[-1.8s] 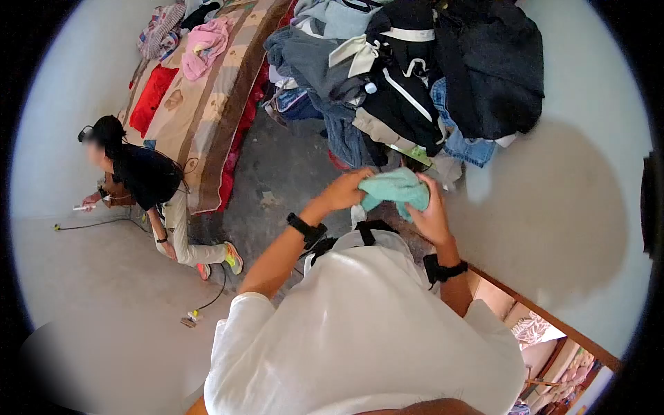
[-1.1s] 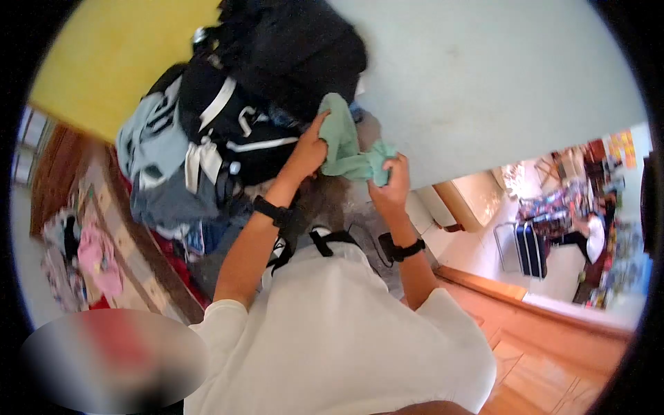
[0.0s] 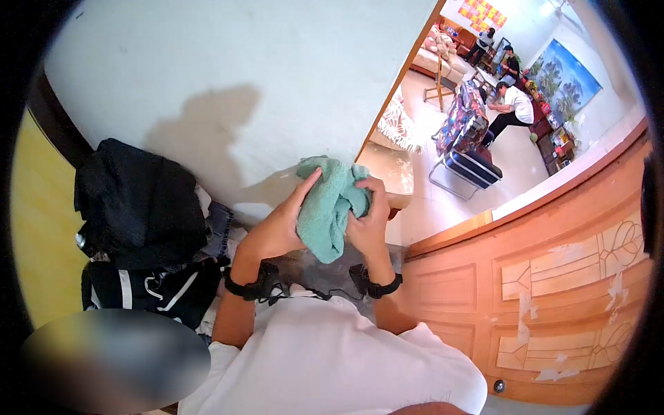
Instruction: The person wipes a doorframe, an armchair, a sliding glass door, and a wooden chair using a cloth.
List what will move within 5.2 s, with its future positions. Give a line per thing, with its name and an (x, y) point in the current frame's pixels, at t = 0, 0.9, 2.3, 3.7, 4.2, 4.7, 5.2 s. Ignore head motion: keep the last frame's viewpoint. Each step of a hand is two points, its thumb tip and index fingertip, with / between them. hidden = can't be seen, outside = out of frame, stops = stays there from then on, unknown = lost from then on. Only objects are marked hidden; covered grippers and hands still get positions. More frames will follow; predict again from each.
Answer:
green cloth: (330, 205) (301, 179) (312, 191) (533, 206) (541, 218) (535, 219) (545, 205)
left hand: (327, 242)/(321, 170) (284, 190)/(272, 157) (283, 199)/(277, 175) (520, 206)/(525, 193) (526, 206)/(535, 198) (521, 208)/(525, 206) (542, 196)/(548, 194)
right hand: (351, 206)/(362, 183) (314, 215)/(331, 184) (328, 203)/(358, 183) (536, 214)/(542, 212) (539, 218)/(543, 216) (537, 214)/(541, 215) (544, 216)/(550, 218)

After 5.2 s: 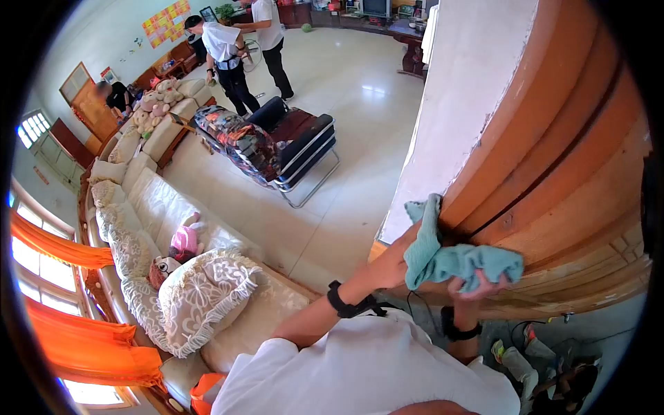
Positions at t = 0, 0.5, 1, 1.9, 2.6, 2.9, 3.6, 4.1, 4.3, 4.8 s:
green cloth: (451, 258) (389, 211) (386, 192) (278, 137) (225, 130) (219, 126) (219, 137) (211, 135) (214, 138) (207, 137)
left hand: (430, 259)/(434, 218) (390, 226)/(386, 197) (390, 179)/(389, 151) (260, 132)/(264, 123) (212, 136)/(204, 130) (212, 134)/(204, 129) (213, 143)/(215, 135) (212, 138)/(209, 133) (214, 142)/(211, 134) (208, 137)/(201, 132)
right hand: (465, 273)/(480, 271) (399, 257)/(406, 231) (377, 242)/(387, 218) (298, 149)/(302, 129) (240, 135)/(230, 125) (226, 129)/(217, 116) (226, 130)/(219, 128) (218, 137)/(216, 133) (221, 143)/(220, 141) (217, 147)/(212, 143)

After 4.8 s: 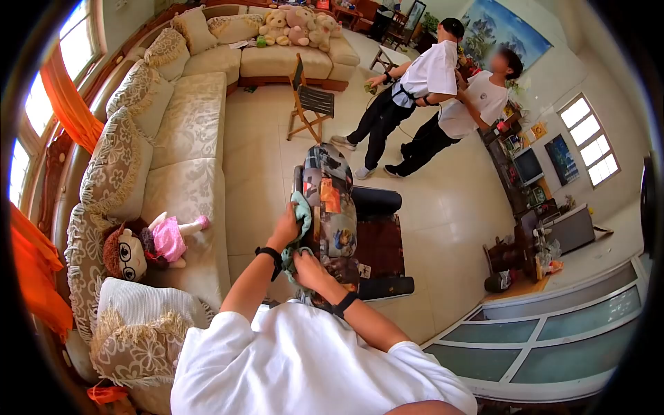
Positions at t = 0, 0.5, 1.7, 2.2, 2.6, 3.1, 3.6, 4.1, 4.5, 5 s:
green cloth: (298, 230) (296, 269) (293, 229) (297, 219) (295, 212) (295, 195) (293, 191) (287, 224) (286, 233) (287, 253)
left hand: (298, 223)/(297, 204) (296, 253)/(290, 240) (291, 221)/(302, 200) (298, 211)/(300, 196) (299, 204)/(302, 185) (302, 174)/(300, 173) (301, 177)/(300, 169) (300, 215)/(295, 208) (288, 228)/(299, 217) (286, 244)/(295, 242)
right hand: (295, 273)/(295, 254) (303, 281)/(298, 273) (296, 250)/(293, 234) (293, 251)/(293, 232) (289, 241)/(294, 223) (284, 208)/(303, 196) (284, 197)/(302, 186) (284, 249)/(297, 231) (284, 254)/(302, 235) (285, 267)/(297, 253)

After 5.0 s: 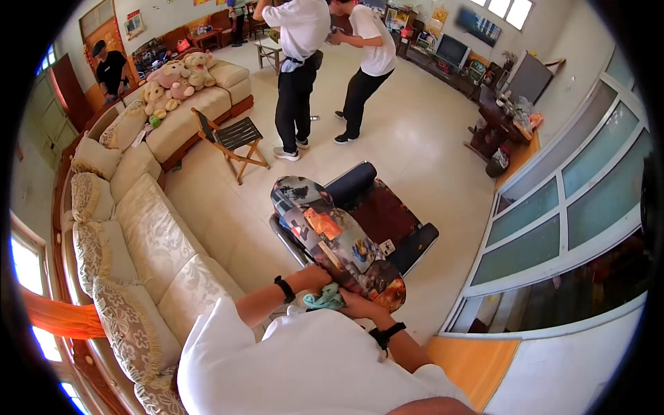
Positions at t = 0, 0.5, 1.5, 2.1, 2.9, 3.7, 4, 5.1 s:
green cloth: (326, 299) (320, 291) (324, 301) (285, 248) (292, 255) (281, 239) (289, 253) (302, 269)
left hand: (319, 292)/(324, 284) (309, 279)/(318, 266) (318, 292)/(331, 281) (286, 243)/(292, 228) (293, 258)/(297, 241) (283, 237)/(278, 215) (285, 246)/(284, 227) (297, 263)/(297, 245)
right hand: (334, 312)/(334, 293) (340, 305)/(333, 283) (341, 304)/(330, 284) (296, 257)/(292, 240) (307, 274)/(300, 260) (291, 257)/(282, 236) (313, 281)/(302, 263) (320, 290)/(310, 272)

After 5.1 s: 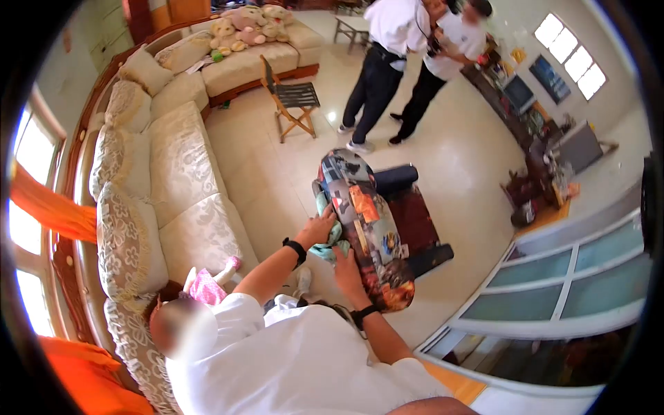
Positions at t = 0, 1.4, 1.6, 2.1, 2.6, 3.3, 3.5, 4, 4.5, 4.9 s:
green cloth: (329, 241) (384, 326) (432, 335) (494, 333) (523, 332) (567, 326) (565, 326) (564, 327) (577, 329) (585, 325)
left hand: (325, 233)/(332, 216) (359, 307)/(357, 300) (403, 333)/(398, 326) (471, 342)/(476, 334) (511, 318)/(513, 315) (564, 323)/(567, 318) (564, 323)/(571, 314) (560, 324)/(568, 314) (568, 322)/(573, 318) (587, 317)/(594, 303)
right hand: (339, 266)/(337, 246) (407, 344)/(415, 329) (452, 343)/(454, 335) (513, 341)/(510, 334) (532, 341)/(527, 348) (564, 328)/(569, 331) (561, 329)/(566, 331) (564, 328)/(567, 330) (580, 327)/(584, 337) (584, 329)/(587, 338)

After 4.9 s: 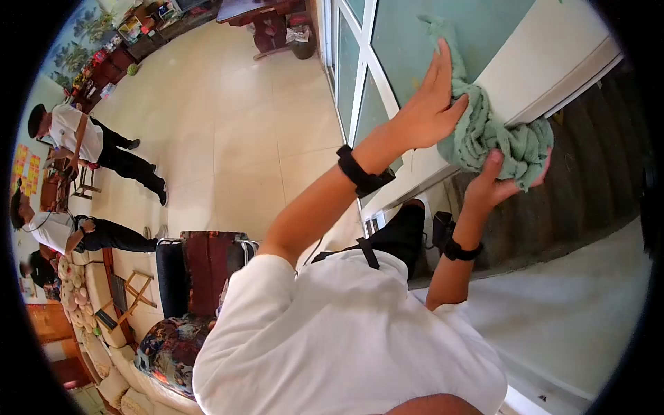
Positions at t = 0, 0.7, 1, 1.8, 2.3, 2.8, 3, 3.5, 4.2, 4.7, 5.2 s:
green cloth: (486, 133) (459, 154) (428, 182) (419, 191) (428, 195) (372, 224) (325, 226) (255, 231) (231, 286) (230, 299) (226, 276)
left hand: (465, 105)/(438, 43) (443, 159)/(431, 104) (409, 178)/(406, 152) (407, 197)/(394, 169) (416, 198)/(396, 166) (374, 209)/(374, 203) (310, 218)/(308, 210) (244, 263)/(245, 267) (247, 311)/(252, 312) (238, 311)/(239, 320) (238, 278)/(243, 289)
right hand: (496, 148)/(536, 151) (446, 168)/(465, 156) (419, 181)/(428, 173) (411, 196)/(420, 188) (426, 194)/(431, 187) (371, 217)/(376, 212) (323, 219)/(329, 215) (263, 206)/(264, 197) (216, 273)/(220, 261) (217, 288)/(217, 281) (207, 263)/(210, 258)

